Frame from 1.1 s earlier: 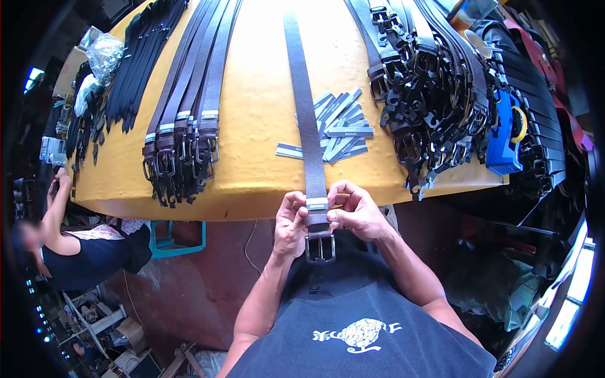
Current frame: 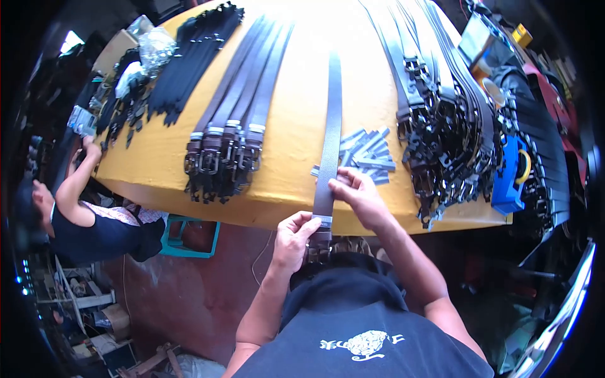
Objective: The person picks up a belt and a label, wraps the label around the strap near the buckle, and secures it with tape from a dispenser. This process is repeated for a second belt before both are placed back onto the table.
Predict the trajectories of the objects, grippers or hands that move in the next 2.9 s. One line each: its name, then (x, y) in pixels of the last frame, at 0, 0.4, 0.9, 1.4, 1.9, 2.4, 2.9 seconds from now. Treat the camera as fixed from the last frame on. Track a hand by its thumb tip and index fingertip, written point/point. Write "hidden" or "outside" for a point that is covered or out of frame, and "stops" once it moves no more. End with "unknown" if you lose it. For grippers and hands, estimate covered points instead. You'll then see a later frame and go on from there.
dark brown leather belt with label: (333, 128) (316, 80) (226, 6) (231, 19) (214, 53) (228, 47) (228, 47)
left hand: (316, 221)/(322, 218) (281, 230)/(281, 226) (171, 250)/(174, 227) (175, 129)/(175, 116) (191, 145)/(184, 139) (210, 158)/(196, 145) (273, 198)/(267, 187)
right hand: (330, 183)/(327, 172) outside unknown

